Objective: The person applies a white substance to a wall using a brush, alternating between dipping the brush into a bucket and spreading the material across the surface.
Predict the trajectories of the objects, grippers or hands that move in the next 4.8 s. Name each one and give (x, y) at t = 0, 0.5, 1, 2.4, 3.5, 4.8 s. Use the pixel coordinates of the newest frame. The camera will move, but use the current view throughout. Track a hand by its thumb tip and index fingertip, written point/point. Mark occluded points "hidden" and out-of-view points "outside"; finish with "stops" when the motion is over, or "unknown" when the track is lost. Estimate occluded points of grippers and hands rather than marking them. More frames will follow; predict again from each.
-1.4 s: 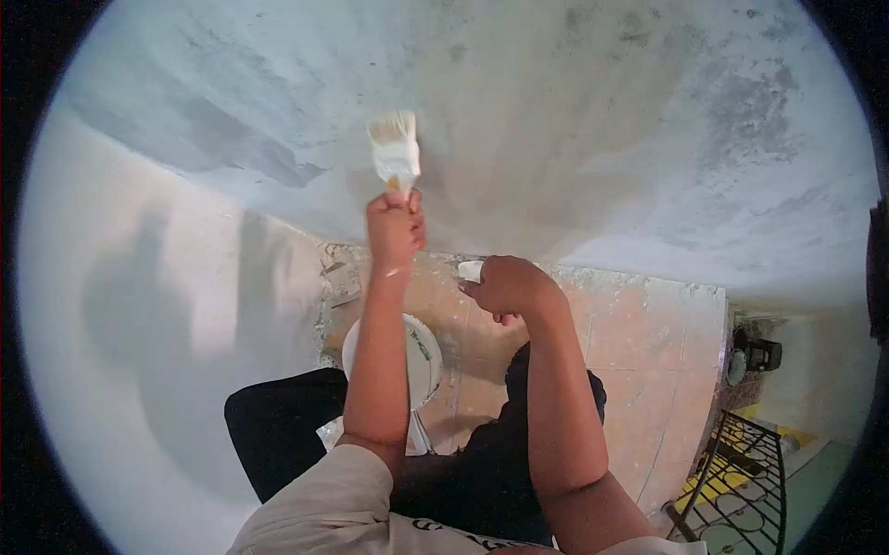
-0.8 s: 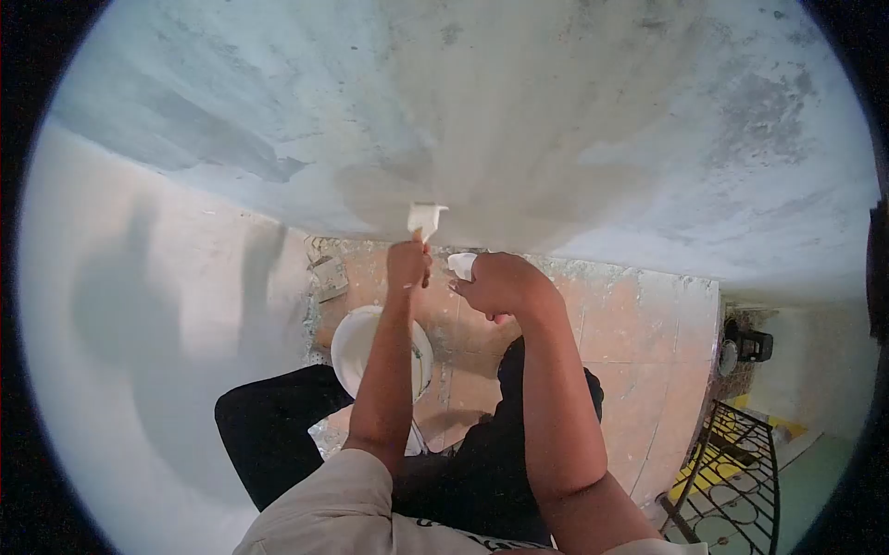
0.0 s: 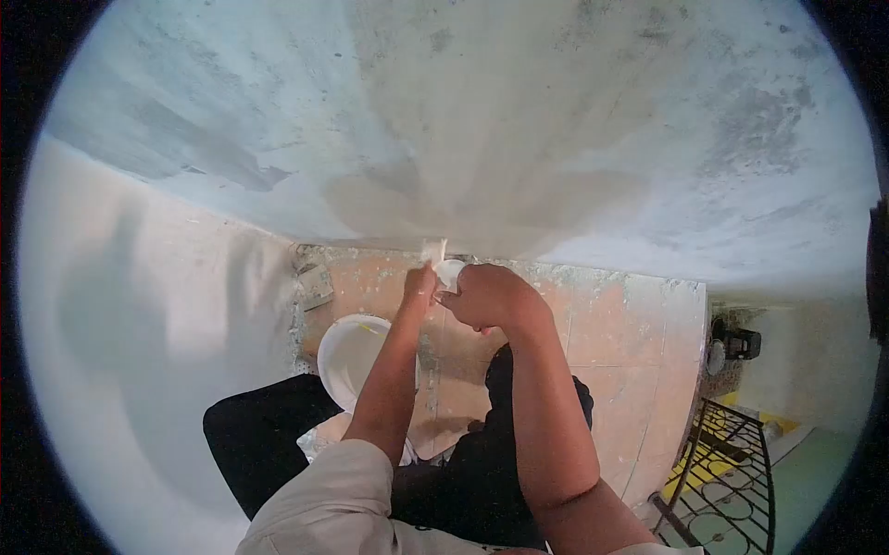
paint brush with yellow handle: (433, 255) (395, 207) (358, 229) (313, 129) (393, 226) (329, 98)
left hand: (429, 260)/(435, 278) (385, 242)/(403, 255) (381, 282)/(388, 258) (324, 349)/(338, 339) (340, 331)/(351, 330) (308, 343)/(323, 339)
right hand: (444, 298)/(476, 318) (443, 303)/(479, 324) (374, 306)/(368, 277) (323, 199)/(339, 248) (387, 267)/(396, 269) (336, 186)/(358, 228)

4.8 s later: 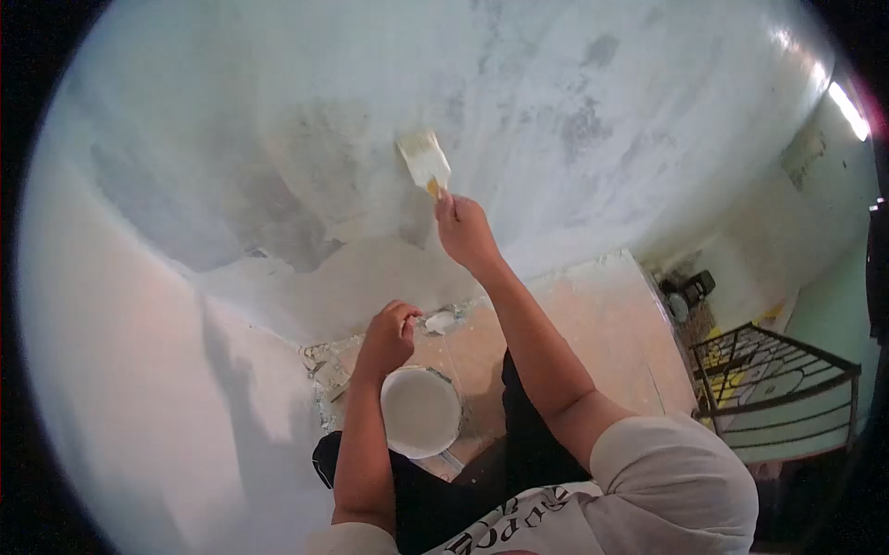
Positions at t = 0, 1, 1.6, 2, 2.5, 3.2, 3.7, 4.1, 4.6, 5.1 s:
paint brush with yellow handle: (428, 165) (409, 205) (418, 263) (423, 187) (425, 261) (433, 250) (406, 175) (414, 269) (424, 121) (441, 269)
left hand: (410, 319)/(417, 315) (417, 318)/(417, 307) (412, 304)/(414, 291) (405, 304)/(407, 289) (401, 306)/(401, 291) (388, 312)/(389, 294) (386, 311)/(386, 293) (388, 310)/(387, 292) (390, 307)/(393, 291) (394, 308)/(396, 292)
right hand: (441, 195)/(441, 221) (428, 236)/(428, 248) (420, 283)/(421, 298) (428, 217)/(428, 233) (428, 270)/(430, 291) (433, 265)/(431, 286) (418, 206)/(413, 234) (421, 278)/(422, 305) (435, 143)/(431, 186) (441, 270)/(443, 295)

